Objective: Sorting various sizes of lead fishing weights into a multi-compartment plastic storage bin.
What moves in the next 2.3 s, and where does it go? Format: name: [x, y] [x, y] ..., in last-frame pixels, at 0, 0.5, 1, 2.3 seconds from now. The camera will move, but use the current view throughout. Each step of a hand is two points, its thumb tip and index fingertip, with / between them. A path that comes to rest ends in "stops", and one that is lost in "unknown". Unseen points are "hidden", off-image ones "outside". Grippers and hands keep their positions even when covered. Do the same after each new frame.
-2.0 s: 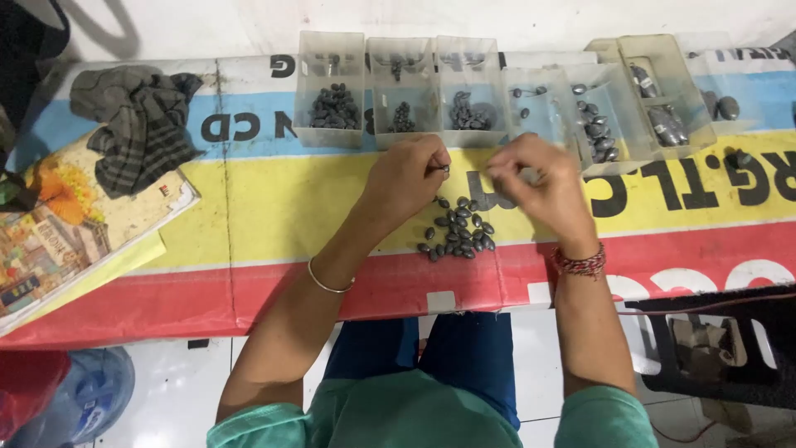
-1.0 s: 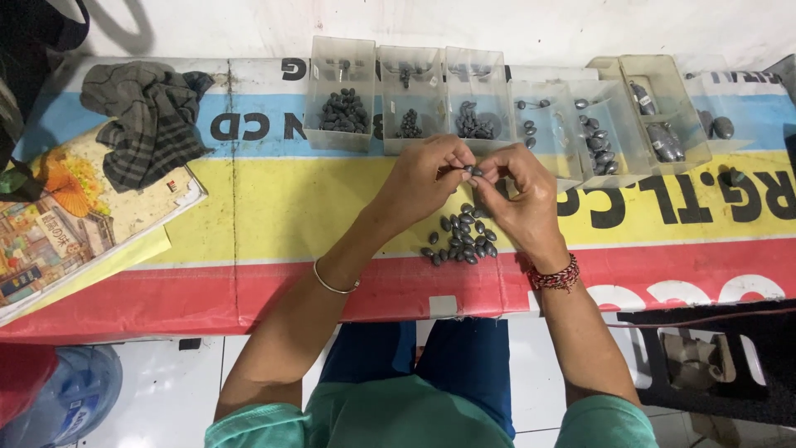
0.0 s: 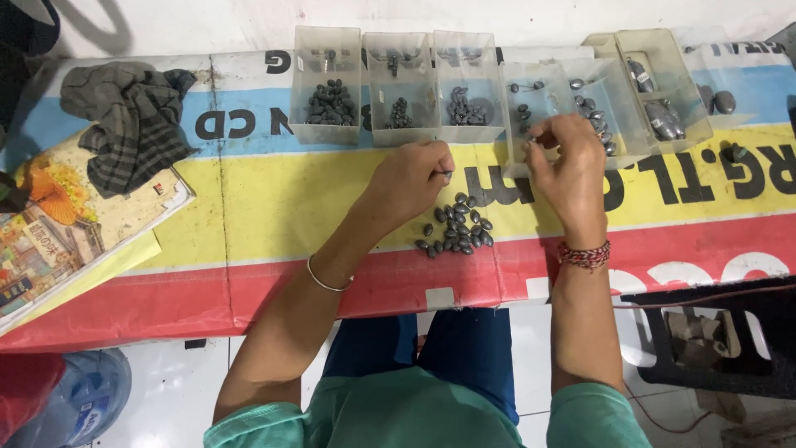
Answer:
dark oval lead weight: hidden [443, 186] [469, 165] [463, 168]
left hand: [444, 176]/[443, 173] [431, 167]/[428, 169] [460, 167]/[459, 159] [462, 173]/[459, 160]
right hand: [531, 141]/[535, 136] [447, 190]/[441, 183] [465, 175]/[467, 153] [461, 183]/[466, 162]

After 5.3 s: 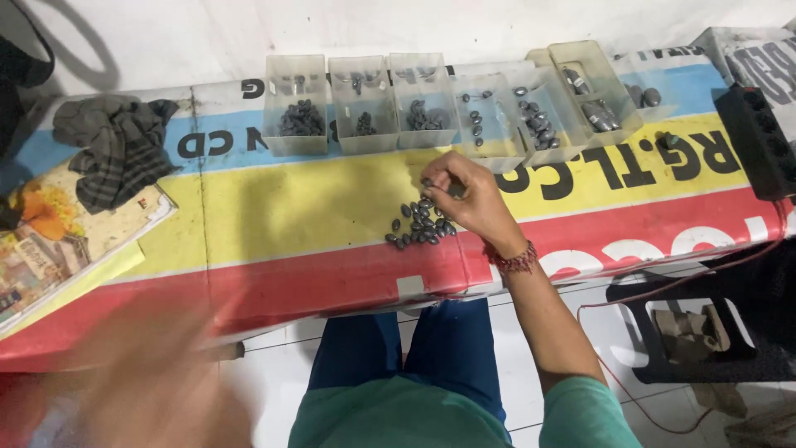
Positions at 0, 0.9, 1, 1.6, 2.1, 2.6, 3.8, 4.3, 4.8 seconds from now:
dark oval lead weight: [427, 183] [429, 233] [425, 235] [425, 239] [418, 237] [486, 156] hidden hidden hidden
dark oval lead weight: hidden [358, 140] [358, 140] [358, 140] [358, 140] [358, 140] hidden [413, 217] [388, 196]
dark oval lead weight: hidden hidden hidden hidden hidden hidden [440, 205] [438, 229] [433, 228]
left hand: [199, 359]/[201, 319] [414, 231]/[416, 225] [411, 237]/[415, 226] [411, 242]/[412, 230] [406, 241]/[414, 221] [420, 241]/[420, 220] [399, 157]/[402, 159] [433, 236]/[433, 219] [423, 235]/[430, 220]
right hand: [427, 186]/[427, 182] [424, 239]/[431, 226] [421, 238]/[427, 228] [421, 244]/[427, 235] [416, 241]/[421, 232] [493, 161]/[494, 153] [440, 212]/[445, 201] [440, 238]/[449, 226] [436, 238]/[444, 228]

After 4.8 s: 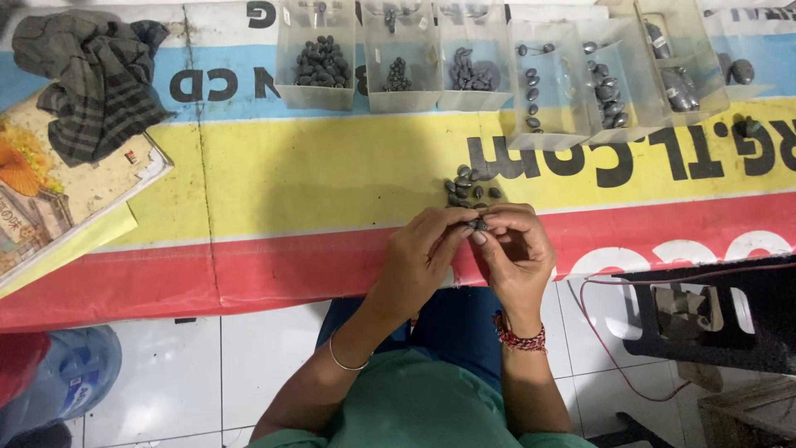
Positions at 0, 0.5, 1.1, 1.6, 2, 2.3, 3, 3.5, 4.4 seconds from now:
dark oval lead weight: [473, 224] [461, 221] [458, 243] [463, 248] hidden hidden hidden hidden hidden
dark oval lead weight: [481, 224] [473, 227] [473, 233] [474, 235] [484, 220] [562, 124] [548, 122] stops
dark oval lead weight: hidden hidden hidden hidden hidden hidden [424, 226] [462, 235] [443, 224]
left hand: [466, 228]/[477, 212] [453, 220]/[467, 208] [457, 225]/[466, 208] [462, 238]/[467, 214] [451, 227]/[456, 195] [441, 218]/[443, 193] [427, 232]/[431, 221] [464, 239]/[469, 216] [443, 230]/[448, 215]
right hand: [476, 229]/[489, 219] [472, 233]/[482, 221] [472, 238]/[482, 228] [466, 240]/[478, 227] [477, 218]/[485, 210] [568, 127]/[568, 115] [457, 243]/[461, 224] [467, 242]/[472, 230] [508, 200]/[510, 196]

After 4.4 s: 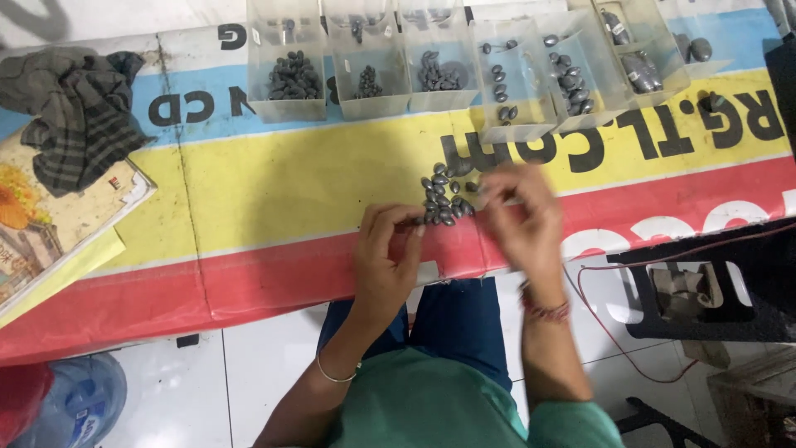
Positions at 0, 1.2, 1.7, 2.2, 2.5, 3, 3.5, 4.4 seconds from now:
dark oval lead weight: [419, 220] [441, 235] [441, 238] [426, 221] [427, 222] [439, 213] [438, 218] [425, 212]
dark oval lead weight: [473, 188] [454, 234] [451, 237] [525, 115] [518, 116] hidden hidden hidden
dark oval lead weight: hidden [470, 189] [470, 189] [470, 189] [470, 189] [450, 210] [447, 215] hidden
left hand: [420, 226]/[423, 211] [441, 241]/[442, 221] [439, 244]/[442, 227] [426, 228]/[426, 210] [425, 227]/[427, 210] [435, 219]/[440, 202] [437, 226]/[437, 209] [424, 219]/[421, 201]
right hand: [480, 192]/[481, 188] [455, 239]/[457, 221] [452, 241]/[454, 225] [526, 117]/[527, 109] [479, 180]/[475, 171] [453, 216]/[458, 199] [446, 220]/[451, 206] [452, 177]/[444, 170]

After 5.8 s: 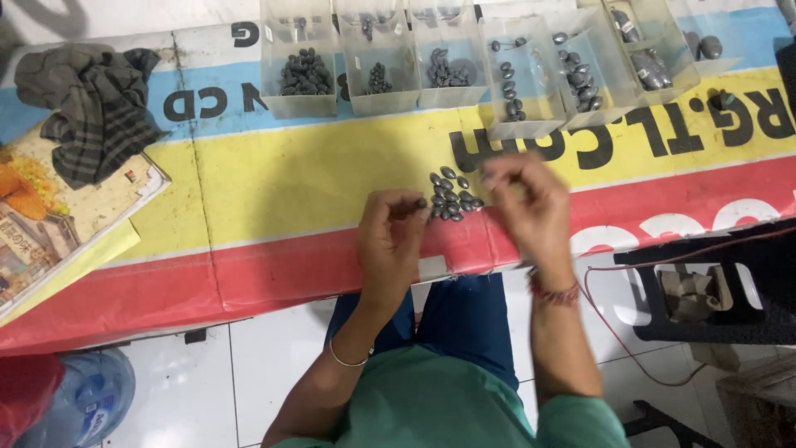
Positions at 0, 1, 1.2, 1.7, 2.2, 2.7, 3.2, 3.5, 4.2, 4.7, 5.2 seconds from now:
dark oval lead weight: [422, 203] [434, 210] [438, 208] [442, 212] [442, 212] [409, 199] [418, 203] [433, 208] [438, 210] [439, 213] [409, 200]
dark oval lead weight: [448, 173] [447, 180] [447, 203] [451, 209] [452, 205] hidden hidden hidden hidden hidden hidden
dark oval lead weight: hidden hidden hidden [424, 178] [424, 178] [424, 178] [434, 185] [440, 206] [447, 207] [448, 210] [530, 109]
left hand: [425, 208]/[421, 195] [432, 214]/[434, 200] [433, 214]/[436, 198] [437, 216]/[441, 202] [437, 218]/[439, 203] [414, 206]/[407, 190] [418, 207]/[417, 192] [431, 214]/[431, 200] [435, 215]/[438, 201] [437, 218]/[439, 204] [413, 205]/[410, 189]
right hand: [484, 180]/[487, 182] [452, 184]/[449, 175] [448, 213]/[450, 195] [457, 215]/[461, 202] [448, 213]/[458, 199] [477, 151]/[470, 149] [435, 194]/[432, 178] [434, 215]/[441, 201] [451, 212]/[451, 198] [445, 217]/[451, 204] [538, 110]/[534, 104]

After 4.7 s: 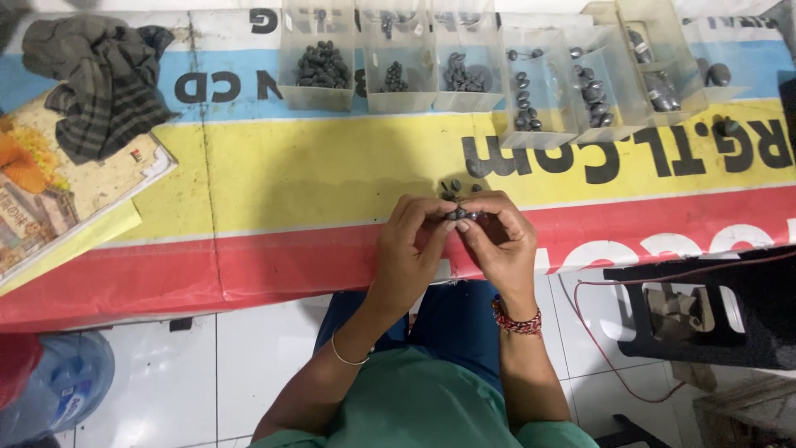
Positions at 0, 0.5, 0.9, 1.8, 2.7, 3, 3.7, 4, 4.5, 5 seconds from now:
dark oval lead weight: [451, 215] [423, 200] [447, 213] [454, 216] [424, 201] [421, 198] [425, 203] stops
dark oval lead weight: [460, 213] [547, 119] hidden hidden hidden hidden hidden hidden hidden hidden
dark oval lead weight: [476, 188] [476, 188] [471, 167] [464, 214] [523, 138] hidden hidden hidden hidden hidden
left hand: [449, 221]/[452, 206] [427, 205]/[425, 189] [447, 219]/[449, 205] [449, 224]/[453, 207] [428, 206]/[424, 192] stops
right hand: [456, 220]/[463, 207] [555, 121]/[551, 114] [475, 173]/[472, 163] [464, 219]/[470, 205] [524, 139]/[527, 129] [485, 165]/[475, 157] [453, 182]/[445, 186] [457, 189]/[458, 189] [541, 121]/[538, 120] [452, 176]/[445, 172]

